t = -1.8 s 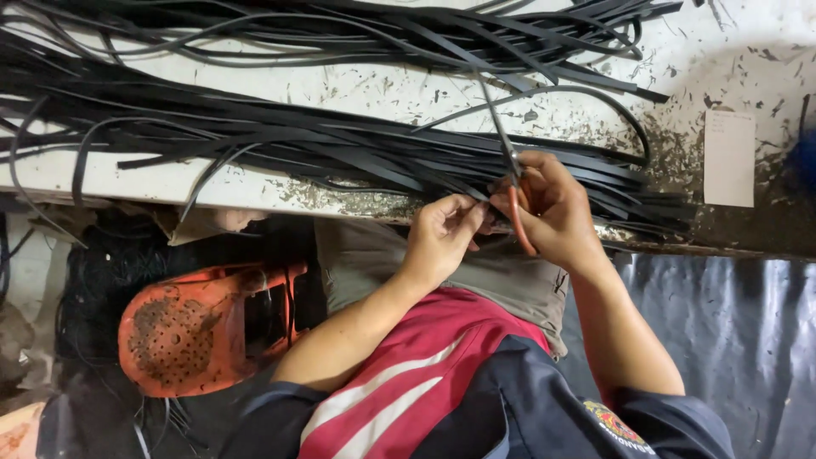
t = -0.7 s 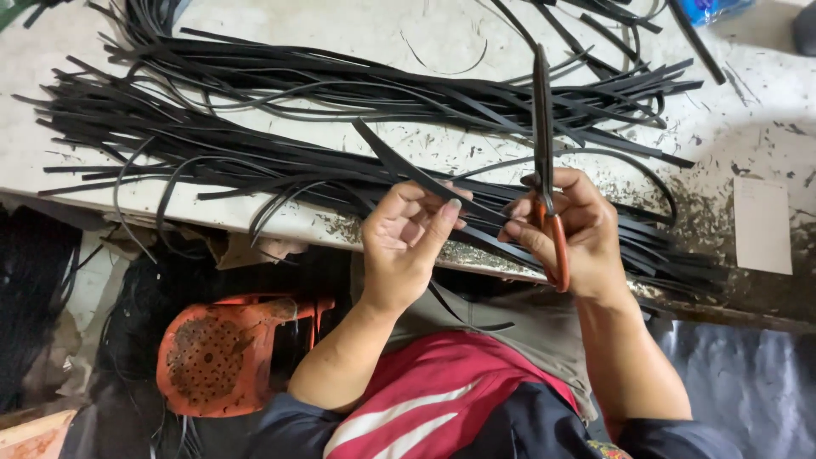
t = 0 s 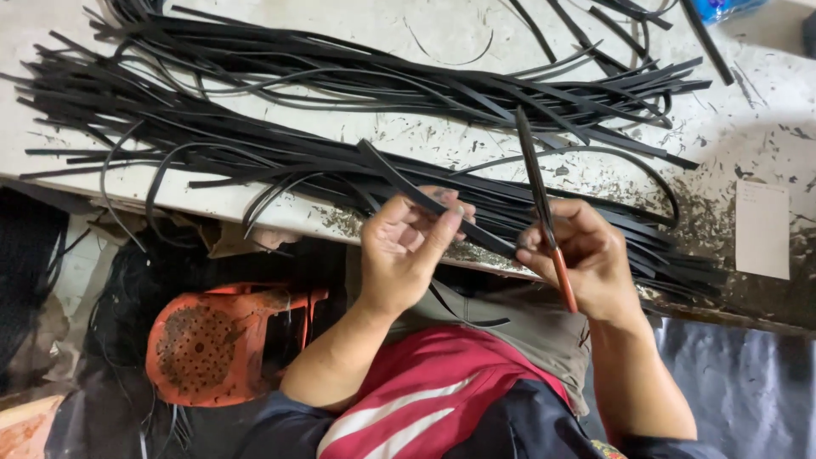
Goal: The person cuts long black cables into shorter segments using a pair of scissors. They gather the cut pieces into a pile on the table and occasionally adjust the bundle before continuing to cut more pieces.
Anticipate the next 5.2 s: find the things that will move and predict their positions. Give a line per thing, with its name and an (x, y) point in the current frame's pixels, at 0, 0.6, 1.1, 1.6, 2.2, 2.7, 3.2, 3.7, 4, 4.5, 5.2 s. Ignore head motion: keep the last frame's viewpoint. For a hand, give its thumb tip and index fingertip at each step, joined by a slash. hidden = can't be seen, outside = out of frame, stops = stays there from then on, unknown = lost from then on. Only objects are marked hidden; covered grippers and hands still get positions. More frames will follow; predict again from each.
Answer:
orange-handled scissors: (547, 229) (549, 253) (554, 254) (554, 263) (568, 264) (584, 270) (575, 265) (563, 255) (551, 258) (561, 253) (560, 241)
long black flat strip: (469, 229) (505, 245) (507, 248) (484, 239) (465, 223) (483, 234) (483, 232) (482, 233) (494, 246) (483, 230) (473, 210)
left hand: (461, 217)/(457, 198) (506, 228)/(505, 227) (506, 233)/(504, 231) (462, 204)/(465, 194) (404, 184)/(407, 165) (426, 196)/(432, 186) (437, 201)/(441, 177) (436, 201)/(438, 173) (483, 230)/(484, 204) (455, 205)/(460, 180) (448, 194)/(457, 173)
right hand: (515, 259)/(533, 209) (519, 283)/(535, 237) (524, 282)/(543, 234) (528, 284)/(538, 246) (546, 280)/(563, 240) (559, 288)/(575, 257) (550, 280)/(566, 242) (542, 276)/(556, 237) (524, 282)/(538, 238) (537, 278)/(550, 240) (542, 260)/(555, 223)

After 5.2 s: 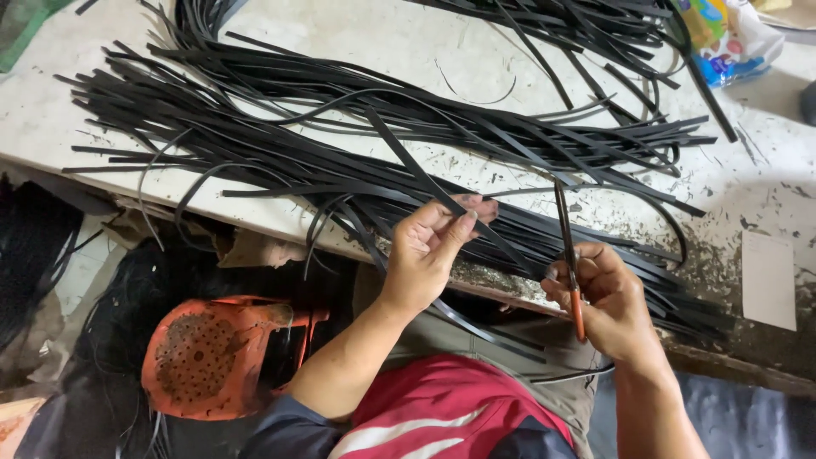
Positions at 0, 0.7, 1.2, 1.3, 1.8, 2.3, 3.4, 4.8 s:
orange-handled scissors: (571, 274) (574, 271) (538, 263) (523, 261) (510, 268) (520, 273) (489, 254) (546, 378)
long black flat strip: (491, 236) (470, 222) (466, 238) (464, 237) (469, 250) (476, 251) (452, 235) (474, 222)
left hand: (473, 216)/(481, 198) (428, 200)/(442, 195) (436, 216)/(436, 208) (441, 223)/(441, 216) (450, 239)/(451, 235) (454, 242)/(452, 236) (470, 257)/(458, 267) (468, 213)/(473, 225)
right hand: (553, 291)/(567, 256) (555, 291)/(570, 264) (507, 288)/(537, 258) (495, 289)/(519, 254) (490, 288)/(504, 251) (494, 297)/(511, 263) (468, 271)/(474, 252) (467, 412)/(543, 398)

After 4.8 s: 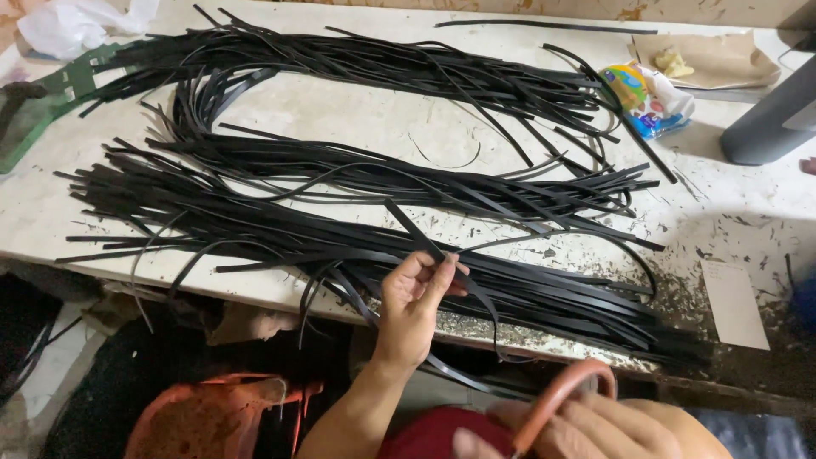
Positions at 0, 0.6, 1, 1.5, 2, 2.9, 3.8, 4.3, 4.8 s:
orange-handled scissors: (542, 418) (486, 272) (484, 257) (453, 213) (421, 207) (579, 110) (499, 234) (518, 242) (527, 242)
long black flat strip: (456, 274) (438, 254) (406, 232) (307, 178) (353, 183) (458, 149) (470, 161) stops
left hand: (450, 266)/(456, 276) (451, 254)/(451, 263) (392, 211)/(393, 202) (173, 102)/(183, 115) (280, 152)/(294, 151) (291, 153)/(300, 150) (464, 264)/(465, 255) (473, 252)/(474, 243) (468, 249)/(466, 242)
right hand: outside/(542, 439) (462, 285)/(466, 263) (466, 273)/(469, 252) (436, 233)/(446, 223) (411, 224)/(410, 206) (575, 131)/(584, 109) (497, 252)/(499, 230) (501, 261)/(505, 238) (495, 274)/(505, 248)

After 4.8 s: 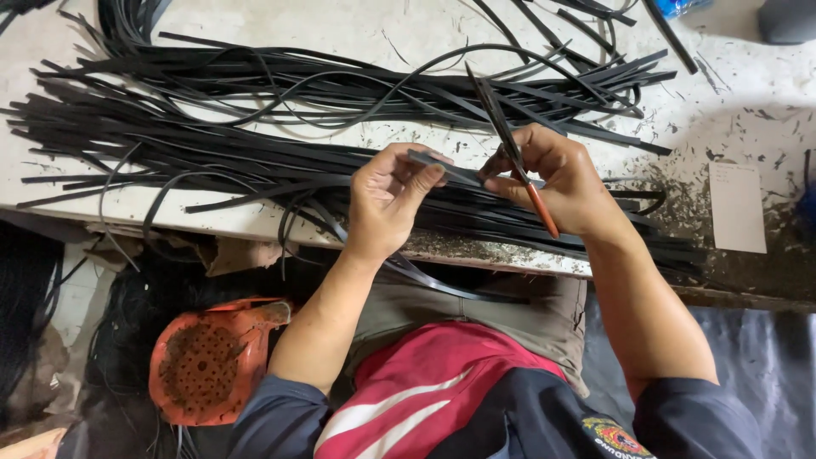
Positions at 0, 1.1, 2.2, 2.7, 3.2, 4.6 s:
orange-handled scissors: (513, 153) (525, 155) (559, 134) (552, 151) (610, 160) (559, 207)
long black flat strip: (459, 172) (403, 170) (381, 148) (455, 167) (437, 158) (464, 208)
left hand: (444, 166)/(442, 157) (281, 137)/(284, 146) (223, 122)/(229, 103) (409, 159)/(416, 152) (305, 136)/(298, 124) (406, 191)/(413, 186)
right hand: (477, 192)/(488, 162) (494, 198)/(505, 173) (528, 171)/(544, 149) (518, 192)/(531, 158) (570, 195)/(588, 159) (537, 234)/(545, 206)

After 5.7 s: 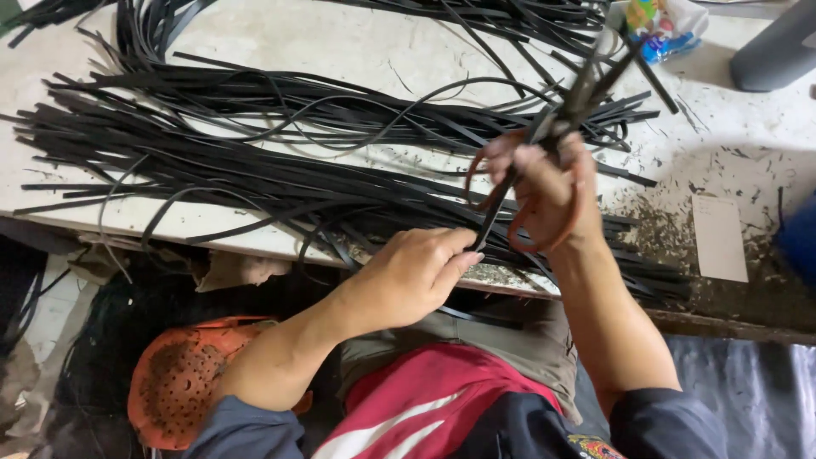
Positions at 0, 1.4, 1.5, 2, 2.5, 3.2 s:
orange-handled scissors: (555, 128) (653, 109) (652, 110) (662, 130) (571, 165) (523, 214)
long black flat strip: (491, 217) (441, 120) (440, 122) (512, 118) stops
left hand: (476, 257)/(458, 263) (235, 87)/(244, 79) (235, 87)/(237, 80) (266, 111)/(269, 86) (415, 217)/(411, 202) (381, 212)/(367, 206)
right hand: (515, 153)/(518, 150) (643, 86)/(646, 95) (647, 90)/(648, 95) (667, 91)/(645, 136) (541, 163)/(565, 150) (499, 227)/(517, 221)

